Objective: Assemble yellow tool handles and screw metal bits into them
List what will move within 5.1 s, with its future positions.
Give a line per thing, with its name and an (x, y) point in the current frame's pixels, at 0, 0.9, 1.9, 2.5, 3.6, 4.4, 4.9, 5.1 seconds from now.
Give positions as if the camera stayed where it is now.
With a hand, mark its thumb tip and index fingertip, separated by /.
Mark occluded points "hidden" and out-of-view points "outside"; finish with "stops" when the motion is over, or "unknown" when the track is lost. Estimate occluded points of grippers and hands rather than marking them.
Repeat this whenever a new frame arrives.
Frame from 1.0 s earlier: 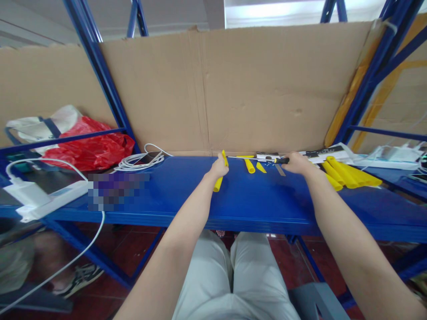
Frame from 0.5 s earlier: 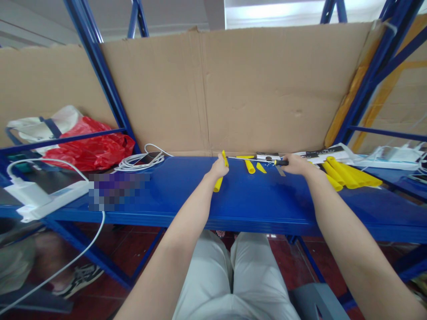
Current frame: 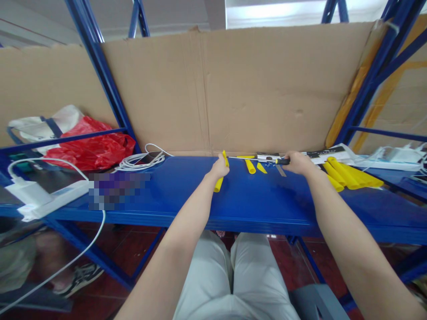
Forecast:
yellow T-shaped scraper handle: (222, 173) (221, 174) (222, 173) (232, 171) (248, 166) (249, 166) (239, 172) (239, 172)
black-handled screwdriver: (274, 161) (275, 162) (257, 174) stops
left hand: (226, 169)/(224, 159) (225, 170)/(224, 159) (225, 169)/(225, 159) (235, 170)/(241, 159) (245, 171)/(254, 162) (246, 171)/(255, 162) (245, 169)/(249, 159) (245, 169)/(249, 159)
right hand: (283, 165)/(281, 161) (285, 166)/(283, 163) (266, 179)/(265, 176) (255, 166)/(253, 165) (255, 162)/(255, 163) (256, 162)/(257, 164) (270, 159)/(269, 162) (277, 165)/(276, 168)

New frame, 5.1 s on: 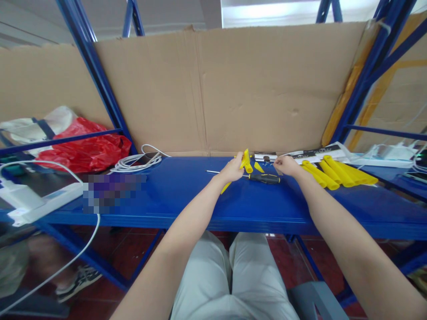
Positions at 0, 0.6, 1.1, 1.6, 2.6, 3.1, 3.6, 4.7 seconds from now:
yellow T-shaped scraper handle: (236, 172) (237, 171) (250, 170) (265, 166) (226, 171) (228, 175) (232, 174) (229, 172)
flat metal scraper blade: hidden hidden hidden hidden hidden hidden (261, 161) (258, 151)
left hand: (242, 169)/(246, 159) (242, 169)/(246, 158) (260, 163)/(259, 152) (278, 156)/(275, 152) (234, 164)/(231, 151) (237, 171)/(235, 160) (244, 169)/(241, 157) (237, 163)/(233, 152)
right hand: (274, 164)/(273, 168) (274, 166)/(272, 168) (275, 160)/(275, 162) (281, 153)/(280, 155) (275, 170)/(267, 170) unknown

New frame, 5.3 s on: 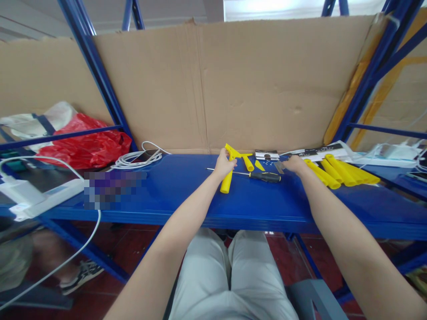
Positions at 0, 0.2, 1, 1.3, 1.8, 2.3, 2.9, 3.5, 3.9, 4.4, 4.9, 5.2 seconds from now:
yellow T-shaped scraper handle: (230, 170) (229, 170) (234, 171) (236, 173) (238, 172) (235, 170) (231, 170) (231, 170) stops
small yellow clamp plate: hidden hidden hidden hidden hidden (265, 158) (260, 164) (255, 165) stops
left hand: (235, 160)/(232, 150) (236, 161)/(233, 149) (244, 164)/(243, 150) (250, 169)/(250, 156) (251, 167)/(253, 156) (247, 161)/(247, 153) (243, 157)/(239, 152) (242, 159)/(239, 153) (241, 160)/(239, 153) (241, 160)/(239, 154) (240, 166)/(240, 153) (242, 169)/(243, 152)
right hand: (281, 163)/(283, 165) (280, 165)/(281, 167) (271, 156)/(269, 157) (250, 160)/(255, 163) (254, 157)/(257, 159) (261, 157)/(260, 156) (261, 166)/(257, 165) (257, 168)/(254, 167) (256, 169)/(253, 167) (255, 168)/(252, 166) (256, 168)/(252, 165) (257, 165)/(254, 162)

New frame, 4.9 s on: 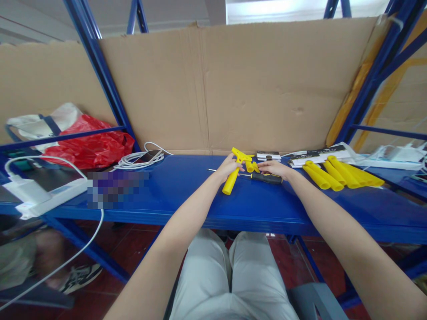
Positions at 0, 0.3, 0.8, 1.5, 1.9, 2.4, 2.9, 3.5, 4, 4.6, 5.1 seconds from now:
yellow T-shaped scraper handle: (234, 172) (236, 172) (239, 174) (250, 161) (258, 161) (247, 157) (242, 162) stops
left hand: (242, 167)/(242, 154) (243, 170)/(245, 153) (248, 173)/(250, 158) (250, 171)/(256, 156) (260, 178)/(265, 161) (255, 168)/(253, 157) (248, 166)/(245, 161) (239, 165)/(242, 164) (240, 169)/(244, 167) (242, 170)/(243, 167) (243, 171)/(243, 167)
right hand: (257, 170)/(253, 166) (258, 166)/(255, 164) (252, 156)/(249, 153) (263, 144)/(264, 144) (268, 145)/(270, 143) (258, 155)/(260, 148) (253, 170)/(247, 169) (253, 170)/(246, 167) (253, 171)/(246, 168) (254, 170)/(247, 169) (291, 163)/(294, 162)

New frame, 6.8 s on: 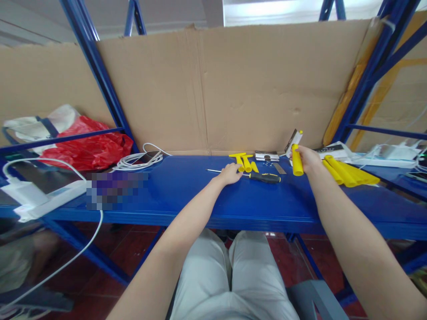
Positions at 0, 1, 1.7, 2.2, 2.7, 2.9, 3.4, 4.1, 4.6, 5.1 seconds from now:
yellow T-shaped scraper handle: hidden (261, 168) (249, 171) (243, 172) (223, 158) (222, 163) (224, 168) stops
black and white packaging card: hidden (249, 146) (240, 151) (239, 156) (241, 161) (246, 160) (261, 150) (269, 151) (267, 154) (265, 156)
left hand: (242, 172)/(243, 167) (249, 156)/(252, 152) (234, 152)/(238, 150) (230, 147)/(232, 149) (217, 152)/(217, 149) (217, 155)/(212, 149) (224, 158)/(214, 151) stops

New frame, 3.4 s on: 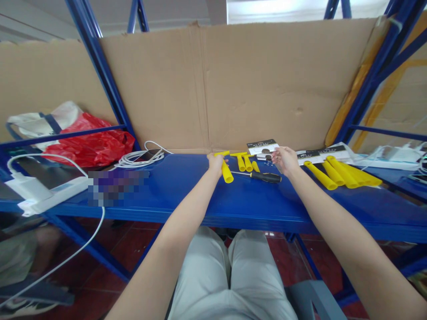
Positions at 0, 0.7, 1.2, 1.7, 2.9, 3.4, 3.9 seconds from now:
left hand: (225, 157)/(215, 150) (225, 157)/(215, 150) (225, 157)/(215, 151) (226, 156)/(215, 150) (227, 156)/(215, 150) (230, 155)/(221, 151) (231, 157)/(233, 157)
right hand: (272, 148)/(277, 148) (283, 152)/(284, 149) (280, 151)/(278, 148) (278, 152)/(275, 150) (277, 160)/(277, 156) unknown

